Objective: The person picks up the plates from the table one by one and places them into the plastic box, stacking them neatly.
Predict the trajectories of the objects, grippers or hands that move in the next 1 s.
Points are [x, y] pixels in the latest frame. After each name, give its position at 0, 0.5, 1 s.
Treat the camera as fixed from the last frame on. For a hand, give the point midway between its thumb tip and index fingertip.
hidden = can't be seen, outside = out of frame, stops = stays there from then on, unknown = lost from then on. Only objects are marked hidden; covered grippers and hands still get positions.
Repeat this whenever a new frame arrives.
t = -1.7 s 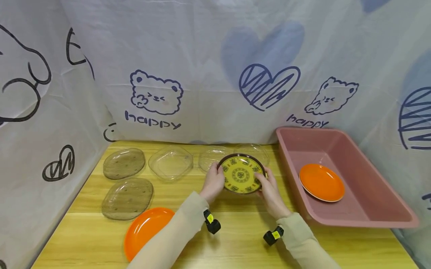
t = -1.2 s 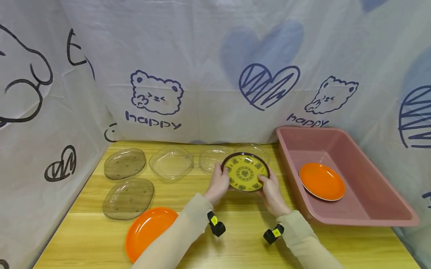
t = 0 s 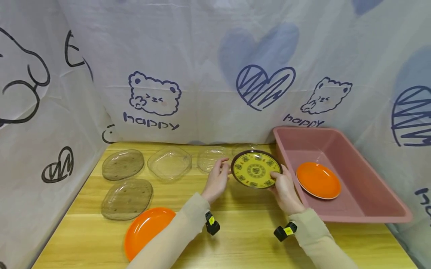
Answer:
yellow patterned plate: [257, 170] [271, 166] [290, 157]
left hand: [226, 158] [236, 158] [252, 159]
right hand: [267, 165] [281, 161] [299, 153]

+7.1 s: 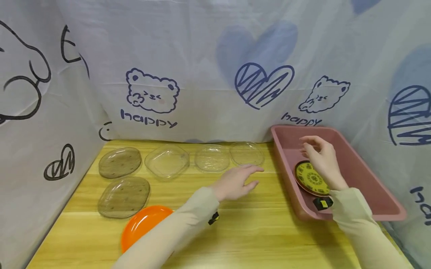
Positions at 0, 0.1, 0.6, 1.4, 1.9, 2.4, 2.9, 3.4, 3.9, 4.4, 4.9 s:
orange plate: [145, 226] [145, 226] [145, 226] [145, 226] [145, 226] [149, 237] [156, 229] [168, 222] [183, 213] [190, 209] [199, 202]
left hand: [258, 173] [249, 172] [210, 175] [174, 191] [171, 200] [169, 203] [171, 202] [174, 197] [179, 192] [185, 188] [191, 183]
right hand: [297, 141] [290, 141] [250, 156] [214, 177] [211, 184] [210, 186] [207, 188] [209, 187] [214, 186] [222, 181] [229, 180]

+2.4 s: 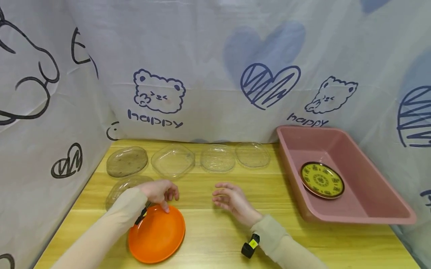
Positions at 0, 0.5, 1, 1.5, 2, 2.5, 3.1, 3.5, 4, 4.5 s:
orange plate: [157, 234] [164, 226] [176, 219] [190, 211] [196, 207] [205, 200] [220, 184] [225, 179] [231, 175] [233, 178]
left hand: [174, 203] [177, 202] [179, 197] [185, 192] [190, 188] [196, 183] [203, 174] [207, 170] [211, 168] [214, 170]
right hand: [215, 186] [212, 188] [214, 187] [219, 187] [228, 181] [234, 181] [240, 177] [242, 172] [242, 170] [241, 173]

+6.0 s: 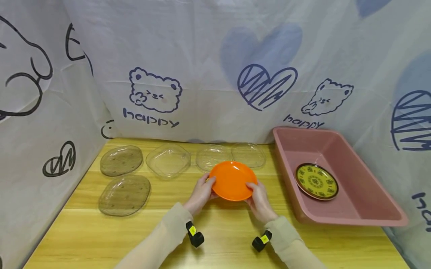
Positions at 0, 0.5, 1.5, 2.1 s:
orange plate: [233, 181] [238, 179] [270, 164] [301, 157]
left hand: [215, 173] [216, 171] [235, 166] [260, 172]
right hand: [242, 177] [248, 176] [279, 164] [307, 156]

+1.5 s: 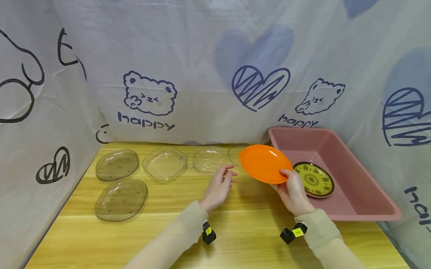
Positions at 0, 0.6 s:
orange plate: [266, 164] [296, 156]
left hand: [231, 166] [257, 172]
right hand: [274, 163] [302, 155]

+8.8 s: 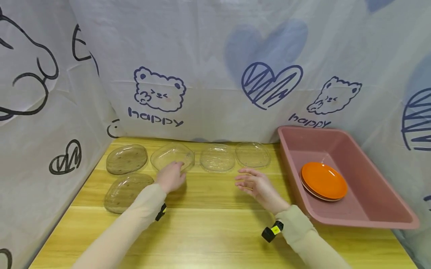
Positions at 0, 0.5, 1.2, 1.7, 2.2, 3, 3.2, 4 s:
clear diamond-shaped plate: [172, 158] [173, 160] [178, 173] [182, 176] stops
left hand: [185, 166] [182, 174] [192, 183] [183, 158] [173, 157] [173, 163] [172, 166] [170, 164]
right hand: [238, 171] [232, 176] [232, 177] [227, 178] [219, 175] stops

